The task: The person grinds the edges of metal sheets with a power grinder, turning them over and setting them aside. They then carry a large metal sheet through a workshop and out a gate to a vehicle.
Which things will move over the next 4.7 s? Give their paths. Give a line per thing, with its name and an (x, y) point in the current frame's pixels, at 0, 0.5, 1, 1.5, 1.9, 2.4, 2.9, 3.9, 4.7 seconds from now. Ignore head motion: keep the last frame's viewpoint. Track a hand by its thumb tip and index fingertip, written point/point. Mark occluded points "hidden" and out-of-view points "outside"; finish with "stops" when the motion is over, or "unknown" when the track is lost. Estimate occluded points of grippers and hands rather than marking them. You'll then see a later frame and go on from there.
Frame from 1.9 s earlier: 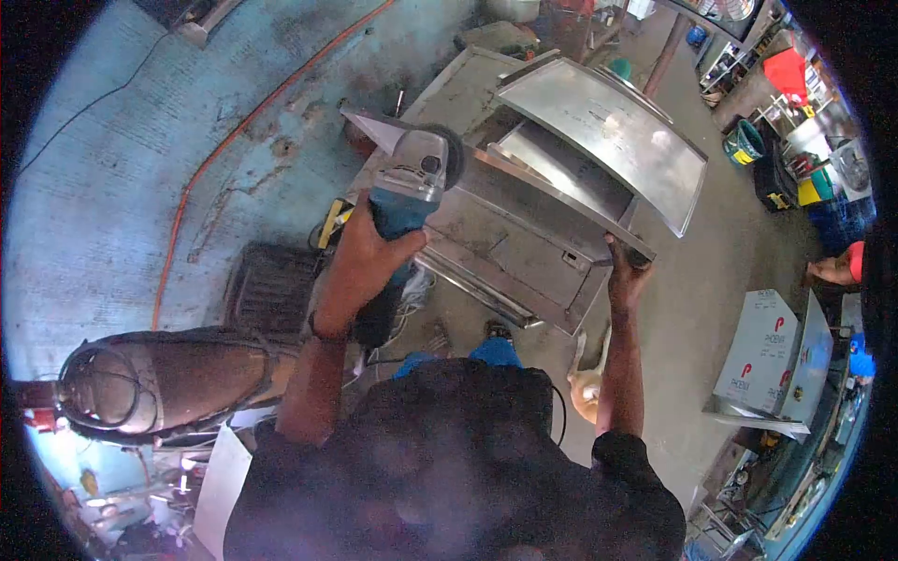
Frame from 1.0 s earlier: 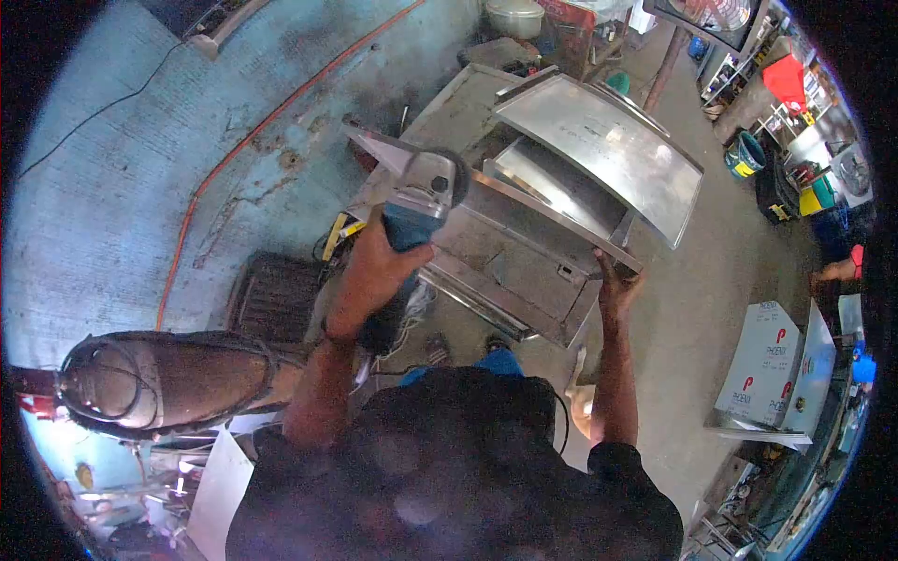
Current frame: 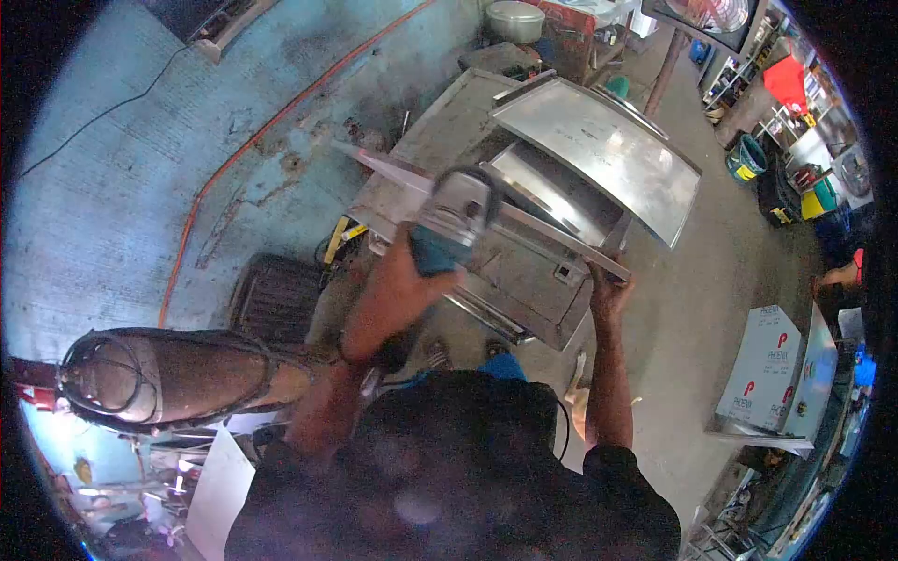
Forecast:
blue and silver angle grinder: (436, 250) (349, 214) (500, 271) (362, 283) (332, 305) (332, 300) (320, 306) (304, 298) (309, 261)
steel sheet panel with marker writing: (502, 217) (475, 205) (461, 203) (466, 194) (465, 198) (452, 187) (430, 186) (410, 182) (393, 178)
left hand: (450, 275)/(416, 224) (369, 224)/(341, 201) (499, 304)/(465, 244) (383, 299)/(349, 262) (347, 314)/(329, 296) (343, 314)/(324, 296) (327, 316)/(311, 300) (309, 308)/(299, 296) (320, 265)/(303, 265)
right hand: (589, 260)/(592, 253) (588, 259)/(592, 252) (591, 257)/(602, 252) (601, 230)/(611, 206) (574, 237)/(561, 206) (532, 202)/(520, 178) (446, 179)/(418, 137) (408, 160)/(388, 125) (337, 179)/(335, 167)

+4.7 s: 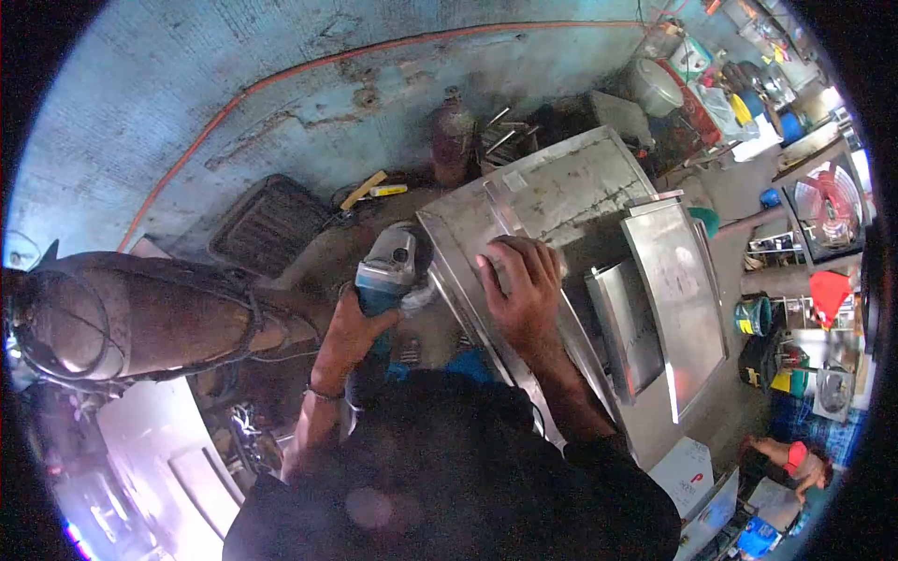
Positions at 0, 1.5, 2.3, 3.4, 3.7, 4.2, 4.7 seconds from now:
blue and silver angle grinder: (379, 295) (329, 327) (339, 323) (333, 316) (336, 314) (341, 304) (339, 296)
steel sheet panel with marker writing: (564, 323) (536, 300) (546, 279) (557, 278) (564, 276) (569, 284) (578, 284)
left hand: (397, 315)/(365, 289) (344, 334)/(317, 313) (357, 328)/(331, 314) (347, 321)/(329, 309) (351, 319)/(335, 308) (355, 312)/(338, 300) (350, 301)/(331, 286)
right hand: (487, 257)/(496, 245) (552, 236)/(519, 208) (540, 239)/(511, 212) (531, 179)/(515, 165) (539, 162)/(530, 158) (551, 164)/(549, 139) (572, 299)/(605, 250)

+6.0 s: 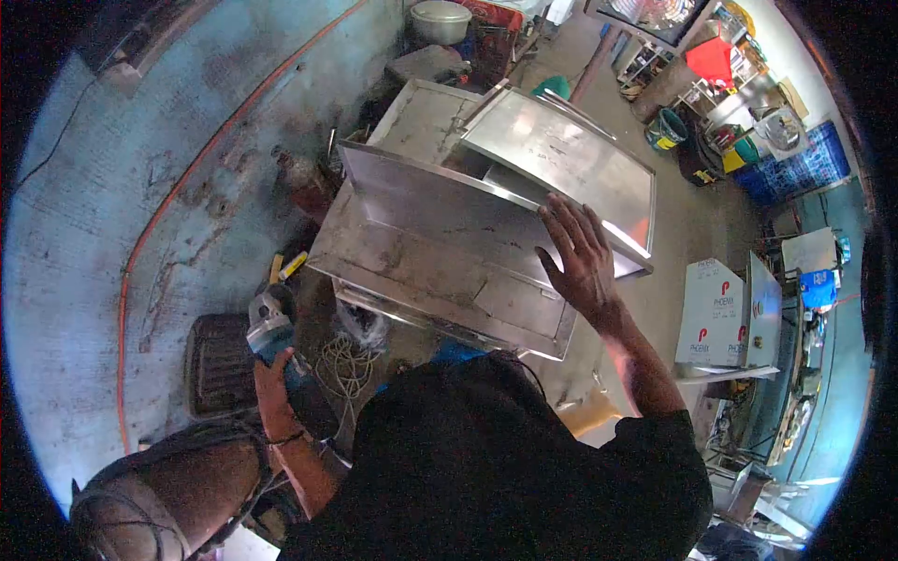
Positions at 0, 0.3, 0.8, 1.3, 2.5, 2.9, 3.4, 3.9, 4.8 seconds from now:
blue and silver angle grinder: (278, 353) (280, 347) (289, 334) (295, 324) (311, 323) (361, 328) (422, 309) (440, 306) (461, 300)
steel sheet panel with marker writing: (470, 224) (470, 225) (479, 219) (483, 222) (500, 230) (485, 243) (498, 239) (507, 248) (507, 243)
left hand: (288, 349)/(278, 346) (286, 348)/(275, 343) (300, 338)/(286, 336) (310, 329)/(289, 324) (328, 329)/(308, 317) (385, 344)/(341, 306) (454, 322)/(402, 287) (471, 319)/(423, 279) (487, 319)/(440, 270)
right hand: (548, 245)/(547, 207) (557, 243)/(554, 219) (563, 246)/(566, 216) (565, 234)/(559, 212) (596, 275)/(614, 245) (604, 287)/(617, 269) (602, 282)/(613, 267) (597, 288)/(611, 271) (596, 286)/(610, 270)

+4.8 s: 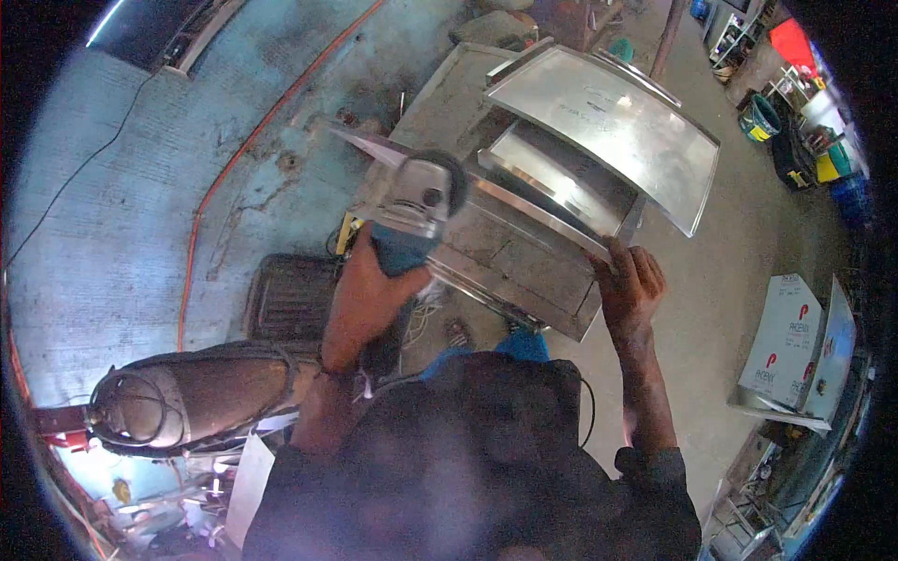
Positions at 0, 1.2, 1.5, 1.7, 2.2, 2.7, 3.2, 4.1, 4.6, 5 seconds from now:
blue and silver angle grinder: (403, 248) (442, 259) (498, 284) (460, 261) (383, 239) (332, 280) (365, 268) (454, 282) (487, 272) (549, 305)
steel sheet panel with marker writing: (480, 196) (517, 212) (478, 195) (534, 223) (483, 199) (474, 194) (472, 184) (514, 179) (476, 180) (501, 200)
left hand: (426, 271)/(389, 218) (469, 298)/(413, 226) (503, 313)/(459, 238) (484, 300)/(429, 225) (412, 264)/(364, 219) (349, 289)/(328, 273) (382, 289)/(357, 256) (471, 311)/(434, 244) (502, 306)/(463, 235) (554, 334)/(516, 253)
right hand: (595, 259)/(610, 240) (599, 256)/(628, 220) (600, 259)/(650, 215) (599, 262)/(653, 218) (601, 259)/(649, 214) (608, 263)/(595, 237) (617, 241)/(616, 237) (611, 245)/(629, 232) (601, 251)/(605, 242) (597, 256)/(601, 245)

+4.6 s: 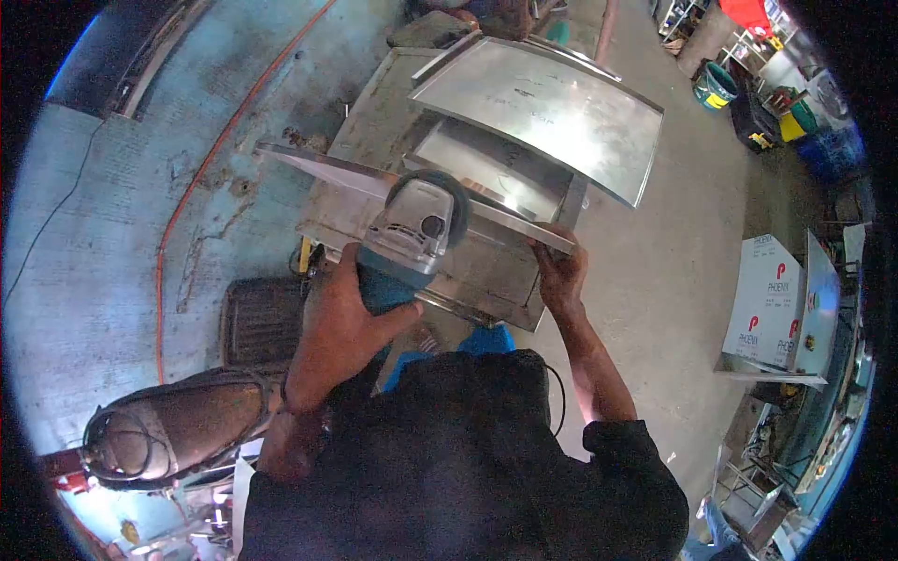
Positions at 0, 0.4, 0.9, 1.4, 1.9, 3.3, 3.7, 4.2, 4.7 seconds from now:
blue and silver angle grinder: (394, 278) (460, 304) (485, 313) (482, 309) (321, 302) (287, 321) (274, 339) (264, 351) (262, 353)
steel sheet panel with marker writing: (393, 187) (419, 202) (422, 200) (420, 198) (416, 187) (358, 203) (398, 191) (403, 189) (411, 198)
left hand: (412, 310)/(369, 245) (467, 332)/(420, 256) (490, 343)/(441, 264) (486, 337)/(448, 264) (345, 320)/(312, 283) (298, 330)/(280, 319) (281, 345)/(268, 338) (271, 358)/(261, 349) (267, 358)/(259, 357)
right hand: (531, 238)/(534, 229) (527, 245)/(530, 233) (530, 249)/(535, 230) (530, 245)/(542, 224) (552, 227)/(546, 208) (450, 208)/(463, 149) (452, 162)/(481, 149) (446, 143)/(471, 141) (455, 167)/(478, 157)

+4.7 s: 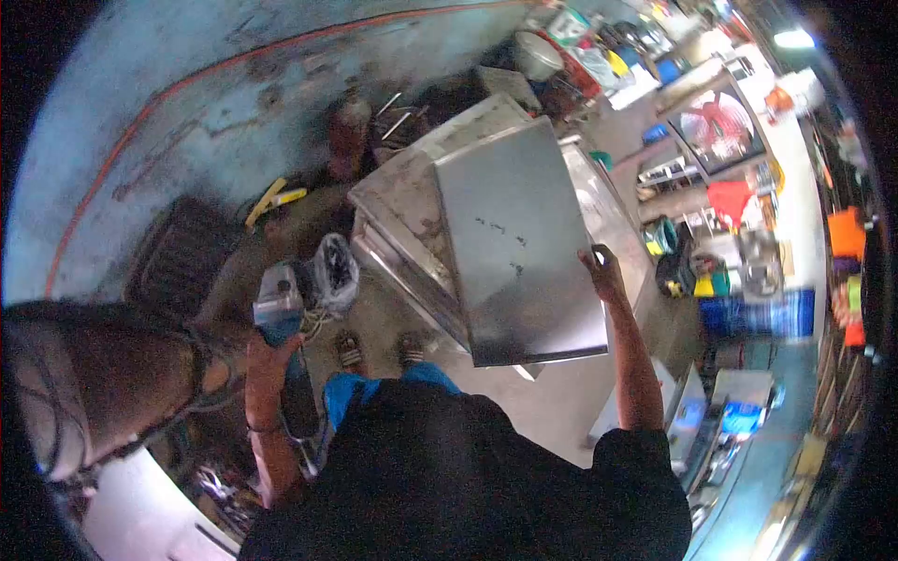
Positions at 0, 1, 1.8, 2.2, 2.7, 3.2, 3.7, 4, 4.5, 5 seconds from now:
blue and silver angle grinder: (281, 325) (250, 329) (235, 358) (240, 361) (260, 363) (259, 379) (248, 387) (250, 386) (256, 381) (260, 386)
steel sheet panel with marker writing: (516, 245) (437, 226) (425, 229) (425, 232) (424, 236) (425, 235) (413, 233) (422, 235) (419, 233) (412, 236)
left hand: (300, 337)/(263, 328) (268, 335)/(239, 326) (248, 360)/(225, 354) (255, 358)/(230, 352) (274, 365)/(255, 356) (275, 383)/(249, 369) (264, 392)/(246, 382) (265, 386)/(248, 379) (271, 381)/(253, 371) (273, 384)/(254, 376)
right hand: (582, 253)/(589, 252) (490, 253)/(491, 259) (412, 320)/(415, 307) (411, 330)/(408, 320) (436, 336)/(432, 324) (359, 301)/(348, 292) (357, 271)/(354, 264) (356, 251)/(365, 258) (353, 242)/(366, 252) (359, 247)/(361, 238)

